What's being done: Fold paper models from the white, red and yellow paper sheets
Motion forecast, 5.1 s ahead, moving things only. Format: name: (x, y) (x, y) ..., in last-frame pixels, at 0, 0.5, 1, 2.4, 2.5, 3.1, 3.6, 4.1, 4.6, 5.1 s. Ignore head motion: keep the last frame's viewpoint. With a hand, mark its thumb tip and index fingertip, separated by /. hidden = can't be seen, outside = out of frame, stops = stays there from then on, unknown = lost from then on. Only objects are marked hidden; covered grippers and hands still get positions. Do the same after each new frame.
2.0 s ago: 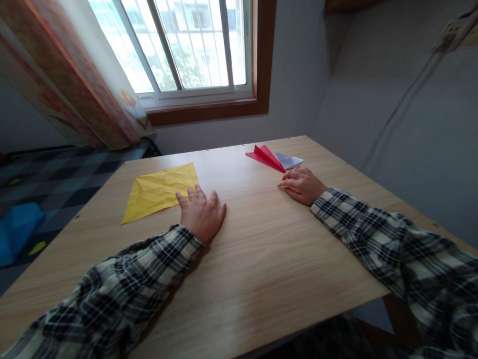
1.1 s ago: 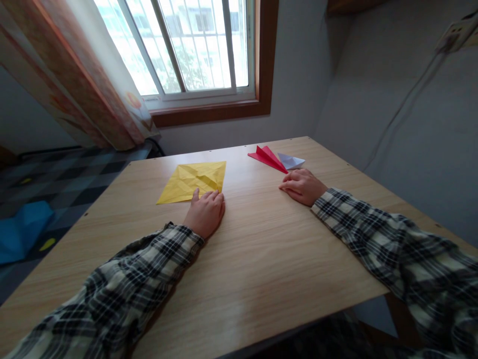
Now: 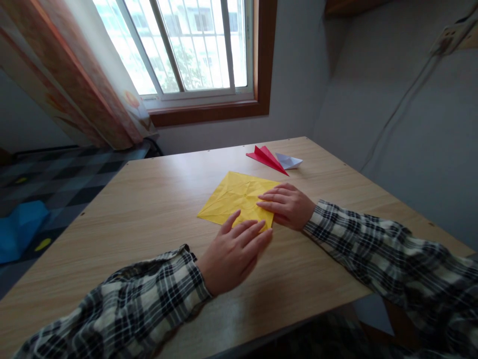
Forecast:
yellow paper sheet: (240, 199) (251, 194) (250, 194) (248, 202) (248, 202) (247, 206) (249, 203) (248, 196) (248, 192) (250, 192)
left hand: (260, 252)/(275, 236) (234, 220)/(237, 197) (221, 211)/(223, 193) (214, 206)/(228, 202) (215, 206)/(229, 201) (224, 216)/(236, 210) (223, 216)/(235, 212) (226, 212)/(231, 206) (224, 206)/(227, 206) (220, 204)/(218, 192)
right hand: (268, 215)/(255, 208) (280, 200)/(266, 196) (290, 195)/(272, 193) (288, 204)/(270, 202) (288, 203)/(270, 202) (286, 205)/(269, 204) (283, 206)/(269, 204) (278, 201)/(269, 201) (278, 195)/(273, 191) (280, 195)/(281, 167)

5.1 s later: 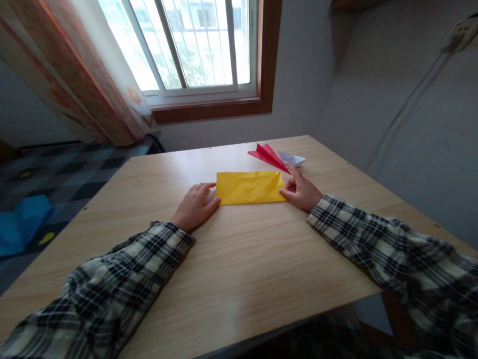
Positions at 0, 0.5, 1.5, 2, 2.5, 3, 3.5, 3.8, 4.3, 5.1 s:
yellow paper sheet: (250, 187) (250, 190) (250, 190) (250, 191) (250, 191) (251, 193) (255, 201) (256, 202) (254, 200) (254, 195)
left hand: (219, 199)/(217, 187) (228, 208)/(238, 203) (239, 216)/(246, 207) (240, 217)/(246, 207) (240, 216)/(246, 208) (237, 215)/(243, 206) stops
right hand: (280, 191)/(282, 163) (278, 195)/(269, 193) (270, 215)/(259, 207) (270, 218)/(258, 209) (270, 218)/(258, 210) (269, 223)/(258, 217) (269, 214)/(257, 209) (271, 207)/(263, 207) (270, 216)/(260, 207) (273, 214)/(269, 215)

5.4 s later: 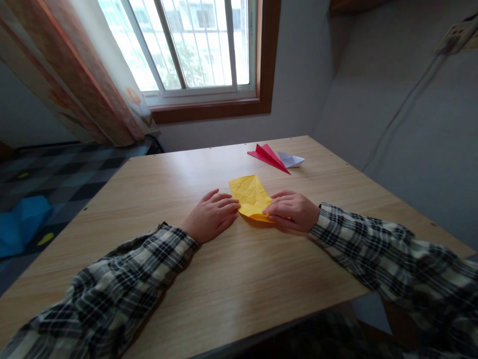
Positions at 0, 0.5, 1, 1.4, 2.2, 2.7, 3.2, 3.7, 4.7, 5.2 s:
left hand: (236, 216)/(242, 210) (235, 214)/(239, 212) (235, 210)/(237, 211) (235, 209)/(235, 212) (233, 210)/(231, 211) (232, 210)/(239, 203) (239, 221)/(251, 214) (240, 221)/(251, 214) (240, 203)/(245, 197) (243, 205)/(245, 193)
right hand: (272, 219)/(266, 218) (272, 237)/(263, 226) (266, 225)/(257, 197) (268, 212)/(265, 213) (270, 206)/(273, 210) (271, 205)/(274, 205) (269, 216)/(257, 212) (266, 225)/(253, 215) (266, 218)/(255, 217) (270, 214)/(261, 215)

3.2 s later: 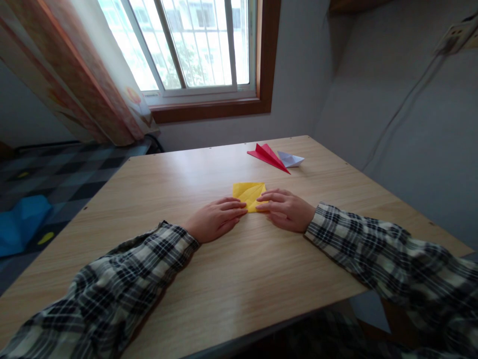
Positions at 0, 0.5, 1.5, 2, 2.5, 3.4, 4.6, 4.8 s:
left hand: (238, 220)/(251, 213) (239, 220)/(250, 213) (240, 203)/(244, 196) (242, 205)/(244, 192) (242, 206)/(239, 189) (236, 203)/(234, 189) (234, 200)/(237, 194) (227, 197)/(236, 193)
right hand: (268, 215)/(257, 211) (266, 224)/(252, 215) (265, 217)/(255, 216) (269, 213)/(260, 214) (274, 208)/(268, 212) (272, 206)/(264, 207) (259, 186)/(258, 187) (262, 189)/(260, 188)

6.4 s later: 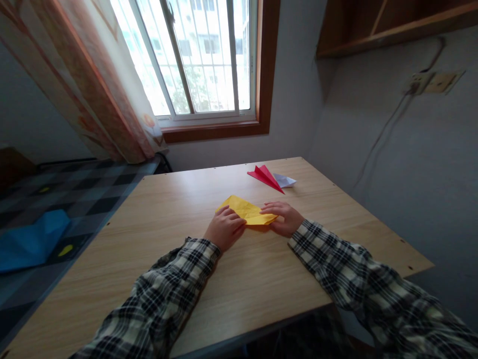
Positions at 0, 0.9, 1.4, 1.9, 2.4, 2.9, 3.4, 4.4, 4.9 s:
left hand: (246, 225)/(247, 226) (245, 225)/(250, 219) (244, 225)/(252, 213) (245, 226)/(256, 221) (245, 227)/(254, 224) (247, 227)/(254, 227) (252, 227)/(253, 227) (251, 228)/(252, 220) (250, 228)/(252, 221)
right hand: (267, 224)/(261, 215) (266, 211)/(272, 217) (262, 211)/(263, 206) (262, 210)/(264, 206) (264, 211)/(262, 209) (265, 209)/(261, 204) (260, 218)/(257, 215) (257, 221)/(258, 215) (263, 215)/(267, 205)

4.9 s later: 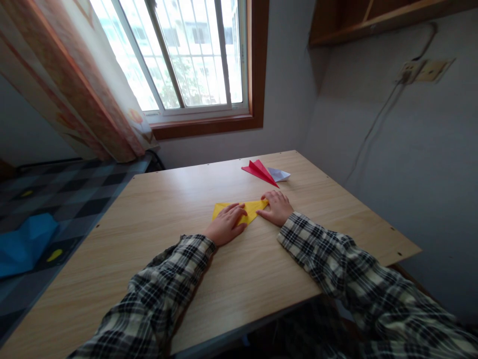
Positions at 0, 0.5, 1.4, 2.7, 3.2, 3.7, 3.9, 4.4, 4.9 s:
yellow paper sheet: (247, 210) (248, 210) (239, 205) (249, 208) (251, 214) (252, 215) (251, 213) stops
left hand: (245, 224)/(246, 217) (245, 225)/(247, 218) (243, 216)/(244, 217) (235, 205)/(237, 208) (236, 213)/(231, 218) (235, 217)/(241, 210) (235, 217)/(240, 210) (236, 218)/(237, 207) (239, 220)/(236, 206)
right hand: (258, 211)/(261, 200) (273, 198)/(271, 195) (254, 206)/(256, 208) (260, 201)/(260, 193) (261, 205)/(259, 206) (260, 204)/(260, 205) (265, 204)/(260, 202) (271, 212)/(262, 209) (266, 209)/(261, 207)

